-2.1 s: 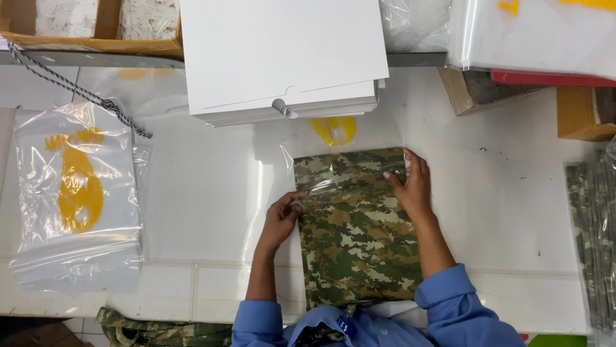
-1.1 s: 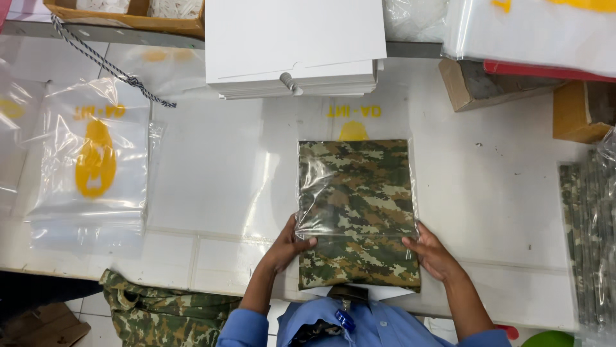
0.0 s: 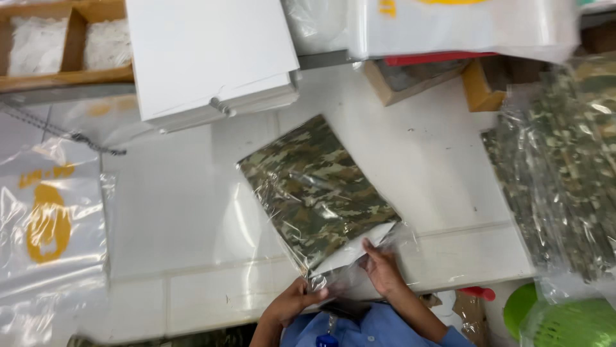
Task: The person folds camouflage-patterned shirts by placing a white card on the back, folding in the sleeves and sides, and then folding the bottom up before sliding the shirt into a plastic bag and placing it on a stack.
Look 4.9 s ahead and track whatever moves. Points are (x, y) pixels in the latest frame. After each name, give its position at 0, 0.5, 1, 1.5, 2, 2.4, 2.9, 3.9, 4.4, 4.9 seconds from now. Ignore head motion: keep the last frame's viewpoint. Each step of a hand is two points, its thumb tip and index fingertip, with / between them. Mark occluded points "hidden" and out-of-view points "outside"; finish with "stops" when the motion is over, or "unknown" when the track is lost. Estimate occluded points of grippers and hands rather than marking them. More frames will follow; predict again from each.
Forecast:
folded camouflage shirt with card insert: (318, 193) (608, 145) outside outside stops
clear plastic bag with yellow logo: (322, 200) (602, 163) outside outside stops
camouflage T-shirt: outside outside outside outside outside outside outside outside (385, 278) (501, 232)
left hand: (323, 283)/(329, 286) (498, 188)/(480, 163) outside/(585, 114) (613, 147)/(567, 117) (339, 284)/(345, 284) outside outside outside (205, 172)/(211, 147) (359, 110)/(338, 70)
right hand: (369, 242)/(364, 240) outside outside outside (335, 274)/(323, 267) outside outside (324, 300)/(332, 293) unknown

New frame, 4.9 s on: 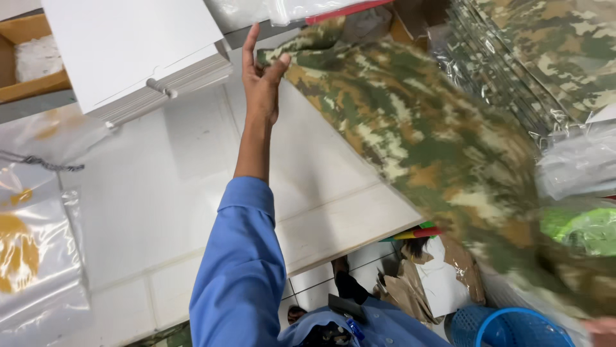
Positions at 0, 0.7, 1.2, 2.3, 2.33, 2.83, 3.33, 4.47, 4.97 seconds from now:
camouflage T-shirt: (443, 154) (361, 158) (326, 163) (294, 180) (293, 178) (296, 171) (259, 189) stops
white folding card: (130, 43) (130, 43) (130, 43) (130, 43) (130, 43) (130, 43) (137, 42) (228, 146) (251, 201)
left hand: (285, 62)/(257, 28) (351, 112)/(341, 114) (196, 149)/(191, 142) (219, 173)/(217, 167) (212, 162)/(209, 155) (178, 127)/(162, 132) (265, 172)/(267, 157) (138, 292)/(186, 251) (199, 289)/(203, 278)
right hand: (580, 331)/(547, 307) (375, 201)/(393, 191) (257, 258)/(250, 249) (349, 130)/(349, 118) (347, 123)/(346, 111) (343, 95)/(342, 80) (156, 79)/(121, 36) (298, 140)/(287, 145) (303, 183)/(311, 158)

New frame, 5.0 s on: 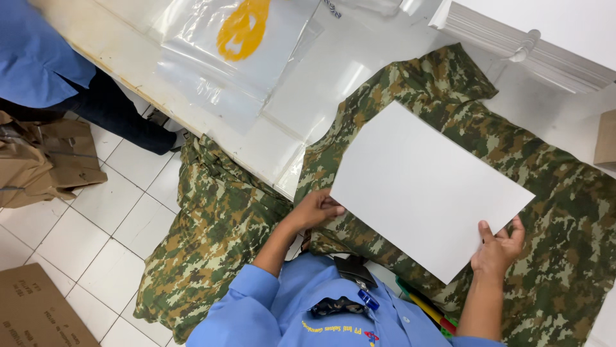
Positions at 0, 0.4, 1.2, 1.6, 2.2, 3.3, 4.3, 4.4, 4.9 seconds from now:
camouflage T-shirt: (481, 212) (481, 212) (477, 208) (470, 220) (502, 214) (503, 183) (524, 189) (534, 190) (492, 218)
white folding card: (428, 188) (393, 173) (339, 124) stops
left hand: (341, 206)/(345, 198) (298, 173)/(299, 171) (298, 201)/(283, 197) (335, 253)/(319, 242) (340, 218)/(340, 194) (337, 151)/(324, 150) (432, 67)/(419, 66) (414, 92)/(403, 86) (383, 128)/(377, 114)
right hand: (480, 224)/(511, 216) (451, 201)/(480, 191) (544, 312)/outside outside outside (458, 230)/(479, 211) outside outside outside

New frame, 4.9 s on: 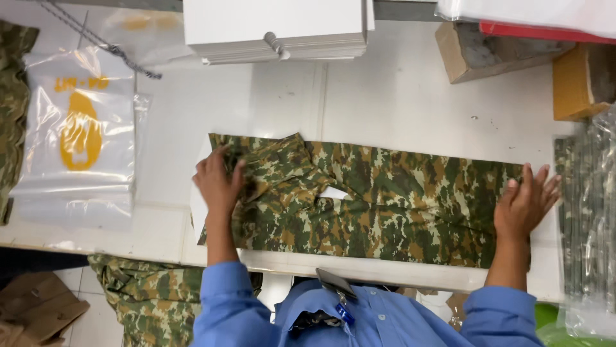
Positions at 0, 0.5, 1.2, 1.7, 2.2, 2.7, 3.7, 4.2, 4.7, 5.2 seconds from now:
camouflage T-shirt: (366, 202) (343, 201) (332, 206) (347, 200) (358, 203) (347, 203) (321, 208) (304, 208) (318, 204) (339, 205)
left hand: (238, 168)/(228, 158) (243, 246)/(245, 264) (224, 201)/(225, 202) (231, 188)/(228, 193) (230, 187)/(226, 191) (229, 190)/(224, 190) (224, 196)/(204, 187) (217, 196)/(199, 190) (225, 194)/(209, 199) (236, 203)/(224, 191)
right hand: (521, 191)/(527, 172) (466, 155)/(475, 146) (238, 193)/(244, 188) (234, 212)/(234, 211) (485, 173)/(503, 156) (481, 48)/(498, 32) (219, 184)/(214, 190) (203, 186)/(199, 188) (220, 181)/(210, 188) (482, 190)/(524, 195)

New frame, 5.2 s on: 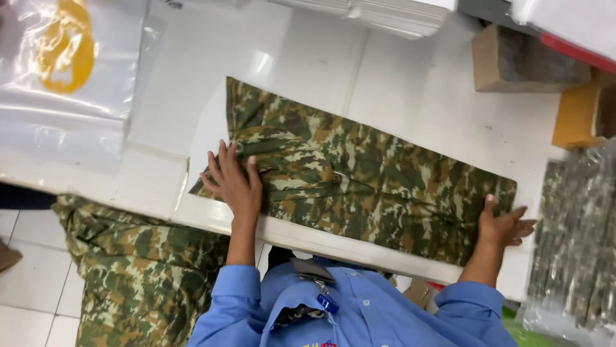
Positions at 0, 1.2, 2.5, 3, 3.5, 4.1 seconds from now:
camouflage T-shirt: (356, 183) (277, 150) (346, 179) (348, 179) (347, 183) (348, 187)
white folding card: (210, 130) hidden hidden hidden (351, 105) (350, 107)
left hand: (255, 161)/(242, 146) (181, 199)/(202, 182) (300, 110)/(293, 111) (316, 118)/(311, 104) (304, 103)/(305, 105) (303, 113)/(296, 116)
right hand: (487, 193)/(522, 204) (207, 138)/(214, 86) (395, 109)/(399, 109) (388, 117)/(388, 105) (393, 111)/(394, 108) (392, 115)/(398, 117)

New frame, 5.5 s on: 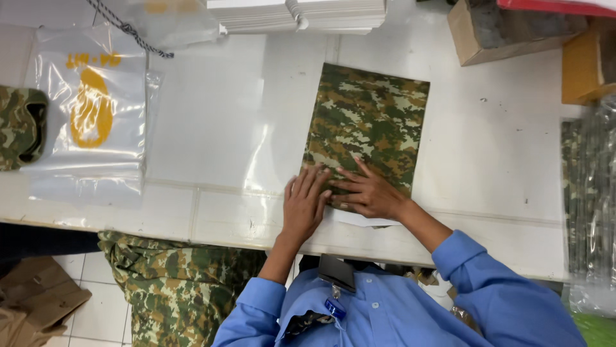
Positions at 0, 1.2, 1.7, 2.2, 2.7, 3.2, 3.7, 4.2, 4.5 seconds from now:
clear plastic bag with yellow logo: hidden outside outside (306, 151) (306, 157) (311, 164) (309, 163) (323, 151) (334, 136)
left hand: (331, 192)/(331, 176) (424, 127)/(434, 107) (467, 92)/(453, 63) (242, 150)/(241, 144) (359, 213)/(362, 185) (363, 195)/(365, 176) (370, 162)/(367, 166) (386, 153)/(396, 144) (363, 157)/(377, 137)
right hand: (340, 205)/(332, 197) outside (522, 19)/(512, 7) (375, 148)/(399, 122) (380, 156)/(401, 154) (375, 177)/(378, 181) (376, 157)/(377, 169) (415, 170)/(426, 149) (444, 133)/(432, 121)

